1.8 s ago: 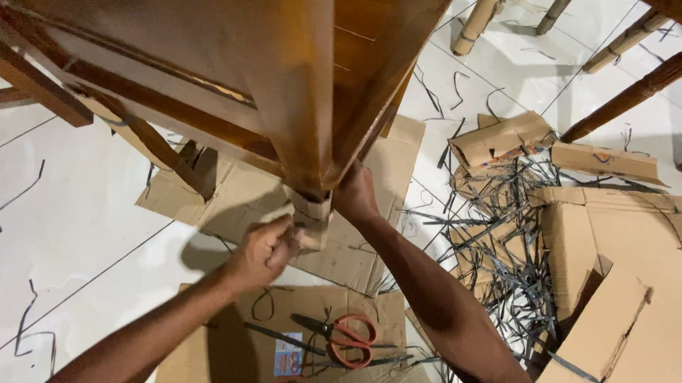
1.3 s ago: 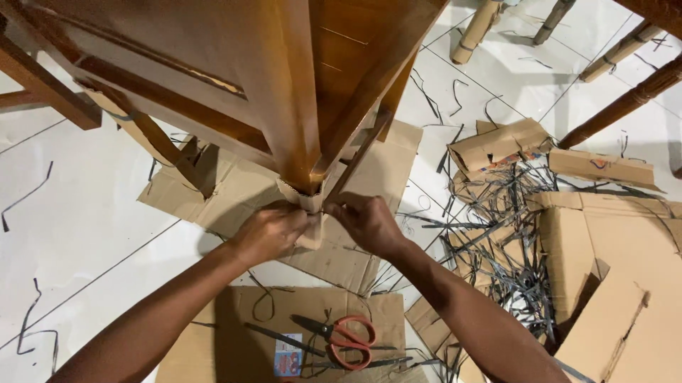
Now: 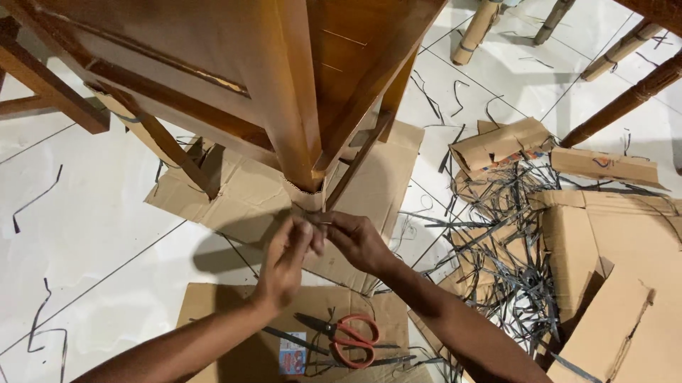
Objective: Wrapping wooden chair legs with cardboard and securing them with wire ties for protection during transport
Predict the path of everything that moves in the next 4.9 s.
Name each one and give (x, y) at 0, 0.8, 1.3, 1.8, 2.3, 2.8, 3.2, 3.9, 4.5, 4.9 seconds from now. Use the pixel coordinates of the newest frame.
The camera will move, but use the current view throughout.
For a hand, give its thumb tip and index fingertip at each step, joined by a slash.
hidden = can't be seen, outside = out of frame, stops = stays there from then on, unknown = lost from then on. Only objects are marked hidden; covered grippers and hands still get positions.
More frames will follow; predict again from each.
black plastic tie strip: (315, 220) (304, 212) (312, 207) (306, 208) (308, 212) (310, 214) (315, 212) stops
left hand: (307, 230)/(315, 247) (300, 219)/(305, 217) (306, 214)/(303, 223) (298, 216)/(302, 219) (306, 225)/(308, 223) (291, 217)/(287, 228) (295, 221)/(294, 224) (309, 220)/(303, 227) (304, 217)/(303, 222) (300, 217)/(296, 223)
right hand: (320, 229)/(305, 216) (317, 223)/(314, 223) (318, 220)/(317, 218) (312, 223)/(313, 219) (313, 224)/(308, 226) (321, 223)/(324, 219) (342, 215)/(342, 213) (339, 217)/(332, 233) (324, 177)/(328, 203) (326, 192)/(327, 210)

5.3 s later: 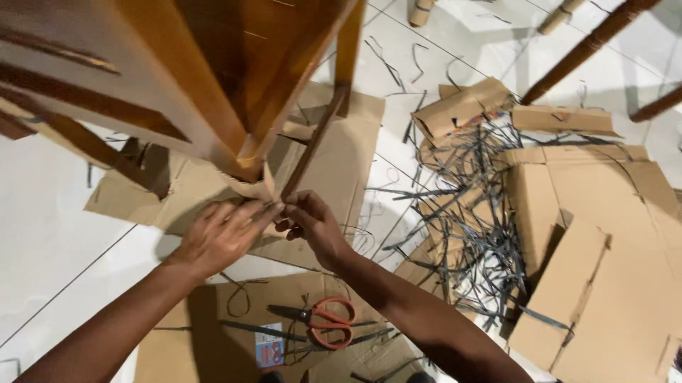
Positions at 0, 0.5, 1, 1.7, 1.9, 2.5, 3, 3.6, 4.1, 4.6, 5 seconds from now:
black plastic tie strip: hidden hidden (439, 251) (359, 251) (351, 251) (339, 246) (273, 237) (276, 225) (277, 224) (251, 214) (282, 232)
left hand: (257, 219)/(271, 211) (258, 220)/(274, 214) (260, 235)/(279, 224) (359, 260)/(359, 261) (349, 251)/(345, 267) (347, 261)/(344, 269) (296, 245)/(283, 239) (288, 215)/(280, 209) (280, 222)/(279, 194) (261, 224)/(248, 208) (272, 242)/(270, 238)
right hand: (286, 207)/(285, 202) (424, 215)/(420, 218) (438, 263)/(433, 251) (375, 276)/(371, 277) (359, 302)/(355, 302) (357, 275)/(350, 267) (383, 231)/(373, 229) (309, 213)/(304, 197) (282, 211)/(277, 205) (292, 212)/(282, 205) (296, 240)/(292, 238)

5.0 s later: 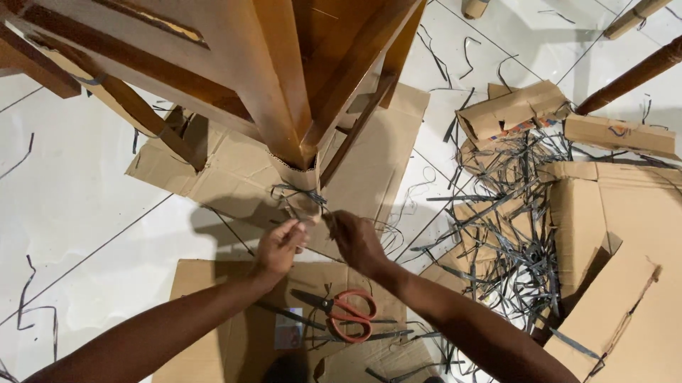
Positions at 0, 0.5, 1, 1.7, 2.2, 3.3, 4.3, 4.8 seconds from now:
black plastic tie strip: (314, 219) (319, 225) (306, 244) (305, 238) (312, 231) (310, 225) (309, 223) (306, 216)
left hand: (303, 228)/(300, 223) (318, 214)/(327, 228) (313, 226)/(319, 227) (314, 239)/(318, 234) (307, 233)/(312, 233) (320, 238)/(323, 238) (309, 232)/(311, 228) (280, 222)/(281, 229)
right hand: (329, 230)/(325, 228) (318, 256)/(313, 249) (323, 269)/(332, 273) (305, 223)/(306, 222) (326, 255)/(328, 257) (327, 236)/(320, 235) (318, 235)/(322, 237) (329, 214)/(333, 210)

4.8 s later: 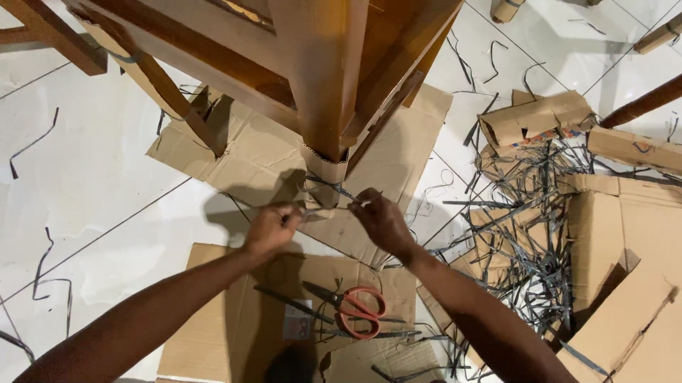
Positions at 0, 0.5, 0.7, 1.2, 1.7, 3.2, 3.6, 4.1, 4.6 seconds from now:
black plastic tie strip: (325, 210) (340, 207) (340, 211) (338, 206) (341, 207) (325, 204) (329, 205) (326, 204) (323, 206)
left hand: (298, 214)/(299, 220) (329, 218)/(319, 230) (340, 223)/(327, 236) (329, 229)/(320, 231) (326, 240)/(331, 236) (321, 209)/(325, 202) (326, 211)/(327, 201) (325, 206)/(323, 201) (320, 208)/(318, 210)
right hand: (349, 210)/(352, 205) (361, 220)/(359, 223) (357, 210)/(348, 223) (349, 184)/(355, 203) (353, 190)/(357, 205) (330, 210)/(329, 210) (334, 213)/(335, 207) (332, 211)/(333, 212) (326, 214)/(328, 213)

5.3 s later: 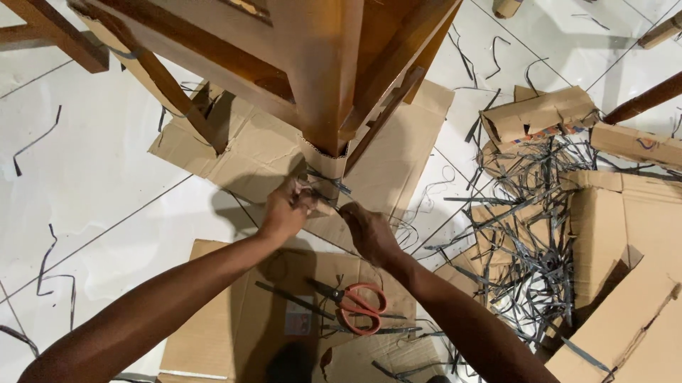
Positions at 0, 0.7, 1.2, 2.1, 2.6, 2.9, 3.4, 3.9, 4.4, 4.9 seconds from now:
left hand: (310, 199)/(313, 198) (327, 207)/(328, 208) (320, 212)/(328, 208) (320, 216)/(344, 209) (319, 234)/(339, 221) (328, 269)/(331, 266) (380, 288)/(382, 288) (458, 262)/(460, 253) (451, 276)/(450, 281) (427, 287)/(420, 289)
right hand: (345, 217)/(341, 215) (333, 227)/(338, 231) (338, 243)/(345, 244) (417, 284)/(418, 281) (477, 326)/(472, 322) (479, 309)/(476, 313) (489, 288)/(493, 289) (484, 269)/(477, 266) (485, 350)/(486, 356) (487, 301)/(481, 286)

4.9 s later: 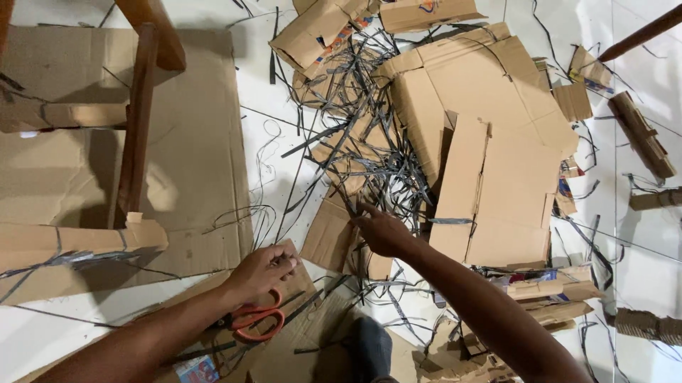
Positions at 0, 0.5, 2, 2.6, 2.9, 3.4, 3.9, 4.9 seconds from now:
black plastic tie strip: (352, 210) (302, 238) (219, 227) (194, 190) (171, 211) hidden hidden (180, 252)
left hand: (295, 262)/(292, 267) (289, 250)/(298, 225) (310, 358)/(322, 349) (179, 246)/(175, 233) (130, 267)/(144, 260) (156, 257)/(144, 248) (167, 236)/(144, 232) (179, 244)/(181, 251)
right hand: (359, 233)/(350, 222) (320, 250)/(315, 233) (254, 214)/(256, 222) (222, 202)/(218, 200) (184, 210)/(172, 209) (207, 219)/(205, 222) (194, 229)/(191, 225) (199, 250)/(187, 249)

